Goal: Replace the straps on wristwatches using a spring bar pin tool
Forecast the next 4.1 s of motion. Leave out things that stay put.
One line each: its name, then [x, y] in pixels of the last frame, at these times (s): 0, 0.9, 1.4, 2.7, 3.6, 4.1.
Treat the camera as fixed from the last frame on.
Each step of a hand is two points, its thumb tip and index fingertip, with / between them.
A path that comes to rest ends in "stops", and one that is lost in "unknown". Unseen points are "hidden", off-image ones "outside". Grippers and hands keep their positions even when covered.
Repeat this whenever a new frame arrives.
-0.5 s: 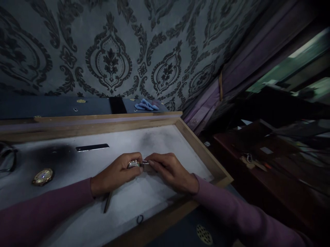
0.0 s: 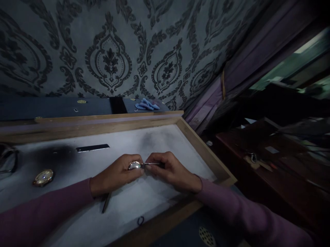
silver wristwatch with olive-brown strap: [135, 165] [134, 165] [134, 166] [126, 168] [133, 164] [136, 154]
thin metal spring bar tool: [152, 164] [151, 164] [152, 163] hidden hidden [155, 183]
left hand: [144, 172]/[143, 174] [144, 170]/[142, 176] [143, 174]/[139, 176] [138, 170]/[129, 175] [136, 168]/[131, 158] [111, 165]/[126, 163]
right hand: [145, 167]/[147, 172] [144, 166]/[147, 172] [146, 164]/[147, 171] [148, 152]/[149, 162] [144, 148]/[134, 152] [146, 138]/[143, 139]

